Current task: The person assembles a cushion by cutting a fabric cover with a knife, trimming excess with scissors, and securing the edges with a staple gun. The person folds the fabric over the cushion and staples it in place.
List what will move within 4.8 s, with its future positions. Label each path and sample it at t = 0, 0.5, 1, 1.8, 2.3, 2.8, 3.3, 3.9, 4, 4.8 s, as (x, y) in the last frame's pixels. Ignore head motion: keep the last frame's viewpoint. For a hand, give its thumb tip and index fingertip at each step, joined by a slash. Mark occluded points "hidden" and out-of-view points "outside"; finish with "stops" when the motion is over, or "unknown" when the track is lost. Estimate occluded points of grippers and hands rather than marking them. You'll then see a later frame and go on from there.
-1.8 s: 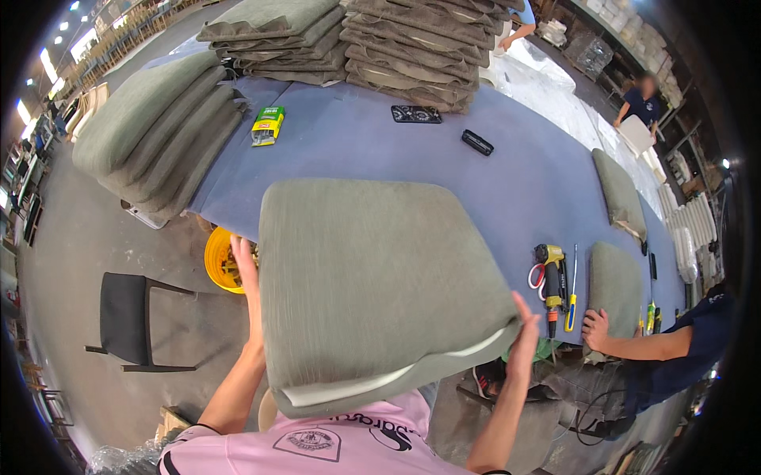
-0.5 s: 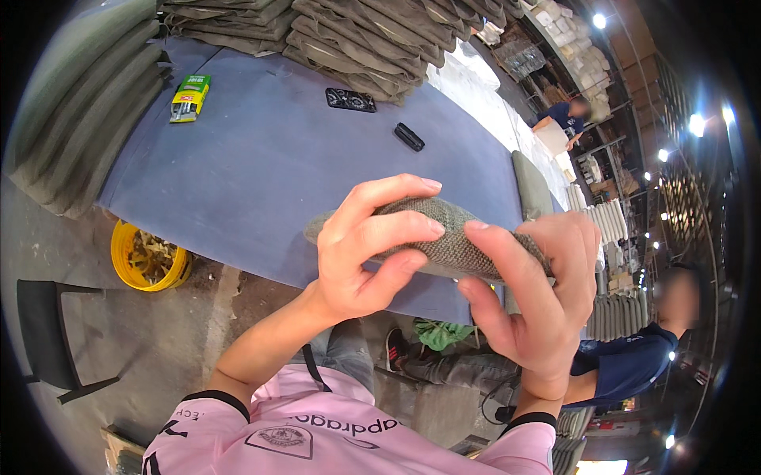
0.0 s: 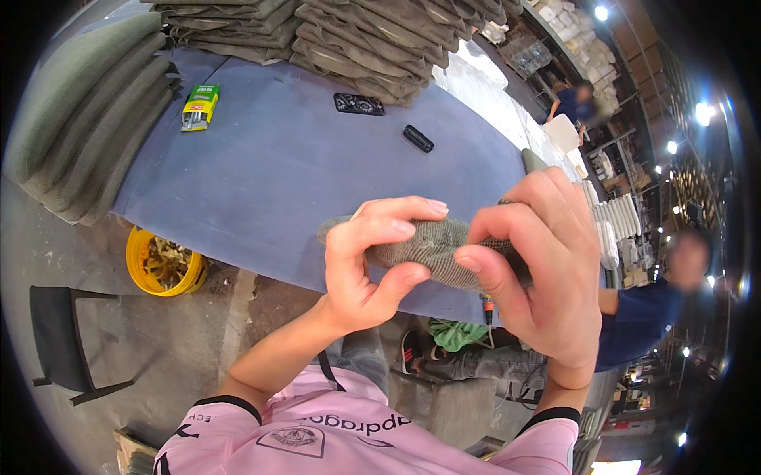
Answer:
gray-green fabric-covered cushion: (434, 247) (456, 244) (456, 251) (458, 270) (474, 282) (551, 257) (466, 202) (465, 202) (473, 205) (451, 242)
yellow and blue screwdriver: (508, 288) (508, 288) (508, 288) (508, 288) (508, 288) (508, 288) (508, 288) (508, 288) (508, 288) (555, 265)
left hand: (430, 272)/(418, 230) (441, 258)/(437, 229) (443, 254)/(440, 232) (435, 281)/(402, 241) (416, 310)/(402, 232) (666, 219)/(629, 201) (535, 218)/(507, 217) (508, 222)/(499, 211) (518, 235)/(507, 218) (510, 275)/(505, 247)
right hand: (456, 259)/(493, 237) (457, 290)/(492, 256) (465, 248)/(505, 234) (432, 245)/(470, 244) (425, 301)/(441, 314) (629, 233)/(598, 225) (499, 206)/(472, 207) (480, 252)/(473, 254) (498, 258)/(495, 259) (553, 260)/(549, 258)

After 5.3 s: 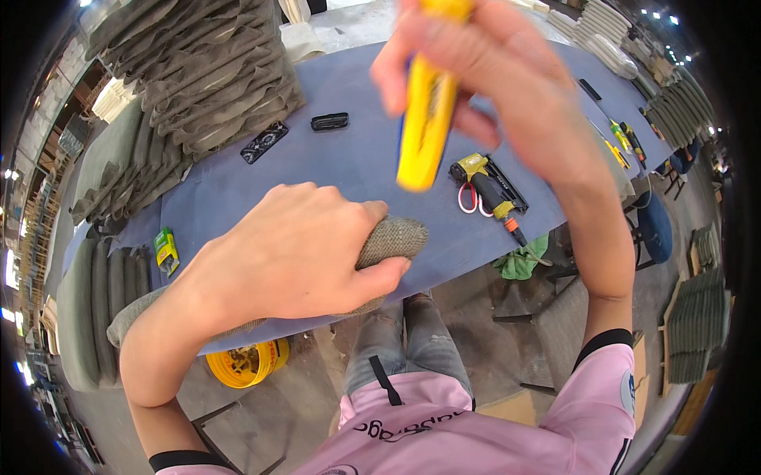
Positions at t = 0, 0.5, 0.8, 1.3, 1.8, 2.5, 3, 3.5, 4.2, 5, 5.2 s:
gray-green fabric-covered cushion: (285, 279) (282, 289) (280, 288) (283, 283) (291, 287) (300, 288) (321, 257) (285, 220) (272, 232) (306, 266) (221, 308)
yellow and blue screwdriver: (436, 65) (441, 107) (513, 122) (547, 206) (625, 249) (539, 245) (543, 226) (461, 213) stops
yellow and black staple gun: (489, 190) (489, 190) (489, 190) (489, 190) (489, 190) (489, 190) (489, 190) (492, 189) (495, 214) (457, 272) (454, 256)
left hand: (386, 270)/(356, 235) (380, 282)/(370, 228) (379, 283)/(375, 227) (383, 278)/(402, 216) (376, 276)/(397, 214) (380, 276)/(404, 201) (381, 233)/(402, 169) (348, 96)/(351, 98) (380, 165)/(371, 117) (370, 199)/(380, 159) (375, 224)/(369, 201)
right hand: (391, 34)/(376, 40) (462, 36)/(417, 69) (538, 86)/(514, 101) (571, 211)/(537, 188) (644, 264)/(626, 227) (556, 253)/(546, 220) (515, 215)/(519, 194) (464, 193)/(478, 172) (465, 223)/(463, 192) (408, 294)/(428, 248) (427, 286)/(406, 267)

